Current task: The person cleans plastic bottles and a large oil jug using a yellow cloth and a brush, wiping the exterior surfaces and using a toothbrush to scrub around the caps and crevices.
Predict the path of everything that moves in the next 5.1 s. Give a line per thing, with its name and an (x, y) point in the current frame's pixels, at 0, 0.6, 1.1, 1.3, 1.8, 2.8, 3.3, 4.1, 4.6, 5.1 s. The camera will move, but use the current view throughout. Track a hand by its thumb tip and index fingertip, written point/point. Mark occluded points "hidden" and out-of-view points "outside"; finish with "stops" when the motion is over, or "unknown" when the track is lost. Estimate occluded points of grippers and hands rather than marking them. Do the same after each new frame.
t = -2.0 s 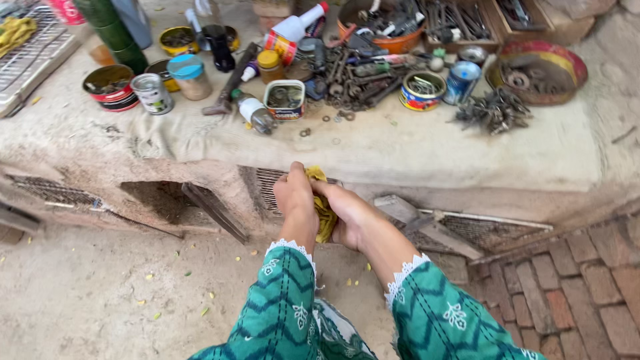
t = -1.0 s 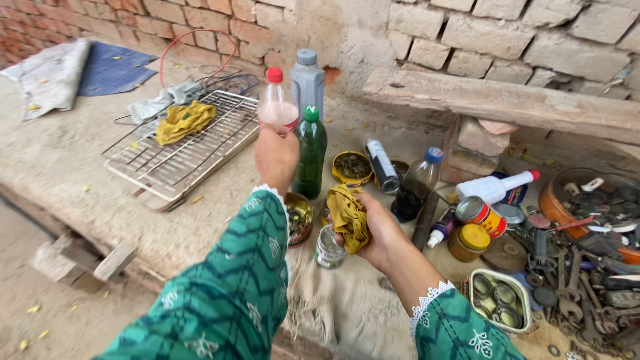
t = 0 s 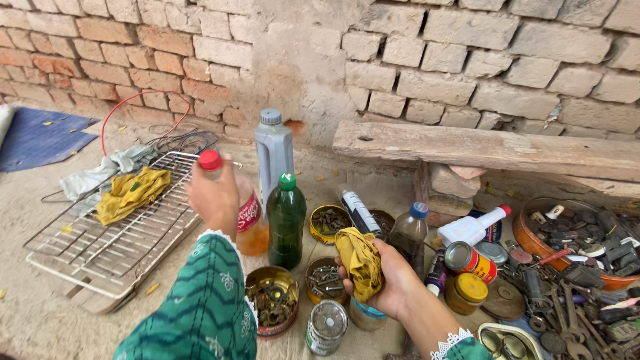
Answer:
yellow cloth: (359, 262) (421, 302) outside outside outside (599, 338) outside outside outside (615, 351)
clear cola bottle with red label and cap: (240, 208) (263, 268) (496, 335) outside outside outside outside outside outside outside
left hand: (230, 156)/(199, 158) (193, 222)/(199, 220) (488, 277)/(471, 271) (616, 337)/(580, 317) (586, 359)/outside (552, 321)/(551, 322) (551, 336)/(525, 309) (524, 347)/(521, 350) (556, 320)/(522, 308) (551, 315)/(521, 299)
right hand: (370, 240)/(342, 246) (435, 278)/(406, 284) outside/(620, 348) outside outside (611, 355)/(604, 335) outside outside outside outside/(623, 352)

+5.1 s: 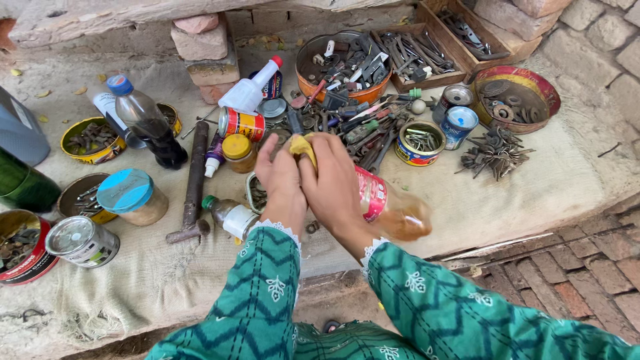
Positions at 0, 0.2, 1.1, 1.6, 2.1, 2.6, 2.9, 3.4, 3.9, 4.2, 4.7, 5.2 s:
yellow cloth: (302, 147) (347, 173) (387, 185) (317, 169) (350, 163) (367, 107) (435, 106) (455, 93) (489, 85) (492, 105) (407, 110) (306, 124)
clear cola bottle with red label and cap: (368, 197) (344, 202) (346, 201) (378, 197) (338, 190) (356, 184) (378, 167) (406, 180) (413, 180) (404, 181) (376, 191) (307, 202)
left hand: (292, 141)/(277, 137) (298, 156)/(284, 149) (246, 179)/(259, 186) (287, 166)/(290, 175) (301, 146)/(302, 155) (356, 107)/(349, 92) (420, 113)/(400, 70) (450, 176)/(439, 120) (458, 168)/(448, 123) (452, 168)/(425, 104) (398, 166)/(381, 129) (288, 130)/(282, 143)
right hand: (313, 159)/(313, 145) (354, 180)/(358, 166) (397, 183)/(401, 168) (330, 175)/(323, 161) (357, 162)/(355, 152) (371, 99)/(368, 98) (451, 88)/(436, 83) (451, 102)/(472, 99) (469, 93)/(485, 110) (491, 90)/(456, 96) (405, 88)/(381, 110) (306, 129)/(306, 129)

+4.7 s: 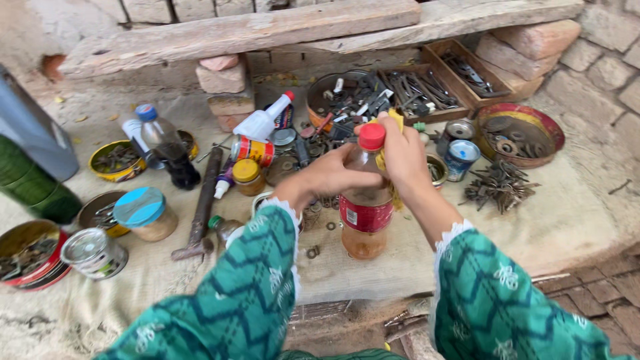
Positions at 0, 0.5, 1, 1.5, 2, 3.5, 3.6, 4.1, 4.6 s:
yellow cloth: (392, 130) (300, 143) (262, 175) (377, 234) (376, 225) (319, 191) (313, 176) (332, 188) (324, 198)
clear cola bottle with red label and cap: (366, 205) (302, 216) (281, 231) (287, 221) (279, 184) (242, 170) (244, 171) (256, 173) (251, 173)
left hand: (383, 180)/(371, 149) (285, 149)/(280, 162) (249, 159)/(257, 171) (199, 195)/(232, 198) (235, 162)/(233, 179) (276, 161)/(289, 168) (277, 159)/(289, 173) (273, 166)/(305, 171) (256, 149)/(290, 151)
right hand: (388, 111)/(370, 131) (298, 147)/(301, 148) (259, 183)/(262, 165) (389, 203)/(392, 205) (371, 176)/(354, 186) (296, 188)/(312, 176) (298, 183)/(313, 166) (298, 194)/(326, 160) (314, 203)/(325, 176)

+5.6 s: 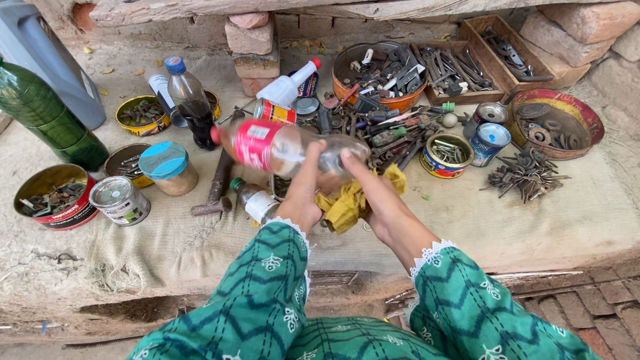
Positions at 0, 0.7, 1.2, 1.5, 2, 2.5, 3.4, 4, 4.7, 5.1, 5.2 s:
yellow cloth: (352, 200) (361, 214) (425, 184) (421, 209) (415, 242) (423, 178) (435, 198) (557, 330) (608, 313) (591, 258) (583, 257)
clear cola bottle with red label and cap: (275, 148) (324, 103) (383, 178) (347, 204) (333, 206) (333, 195) (346, 213) (461, 263) (536, 246) (558, 133) (570, 126)
left hand: (322, 143)/(332, 148) (378, 173)/(324, 163) (353, 247)/(336, 196) (295, 241)/(302, 189) (276, 231)/(291, 174) (280, 229)/(288, 170) (290, 244)/(307, 186) (389, 263)/(427, 219) (486, 259)/(526, 211) (530, 186)/(512, 122) (547, 179)/(522, 118)
right hand: (349, 155)/(340, 165) (400, 190)/(374, 185) (448, 141)/(431, 142) (423, 173)/(422, 179) (404, 200)/(395, 212) (401, 174)/(412, 177) (418, 206)/(431, 201) (547, 265)/(536, 286) (599, 254)/(586, 272) (585, 216)/(563, 223) (574, 213)/(556, 213)

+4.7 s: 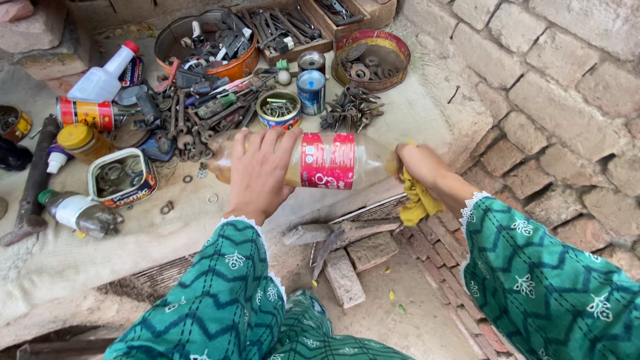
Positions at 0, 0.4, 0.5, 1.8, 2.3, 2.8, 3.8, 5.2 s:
yellow cloth: (418, 200) (399, 158) (391, 159) (406, 22) outside outside outside (341, 93)
clear cola bottle with red label and cap: (322, 160) (319, 51) (326, 42) outside outside outside outside hidden
left hand: (292, 186)/(296, 129) (316, 108)/(281, 52) (325, 97)/(289, 45) outside outside outside outside (329, 83)/(327, 98)
right hand: (400, 152)/(398, 171) (385, 124)/(376, 136) (372, 123)/(370, 129) outside outside outside outside (348, 79)/(334, 89)

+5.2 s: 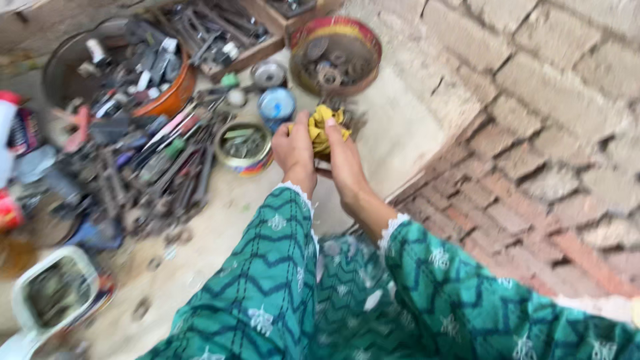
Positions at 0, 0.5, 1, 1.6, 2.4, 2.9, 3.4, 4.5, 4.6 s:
yellow cloth: (324, 128) (227, 284) outside outside outside outside outside outside outside
left hand: (304, 112)/(303, 128) (189, 257)/(190, 256) outside outside outside outside unknown
right hand: (335, 121)/(314, 127) (237, 295)/(204, 291) outside outside outside outside outside outside outside

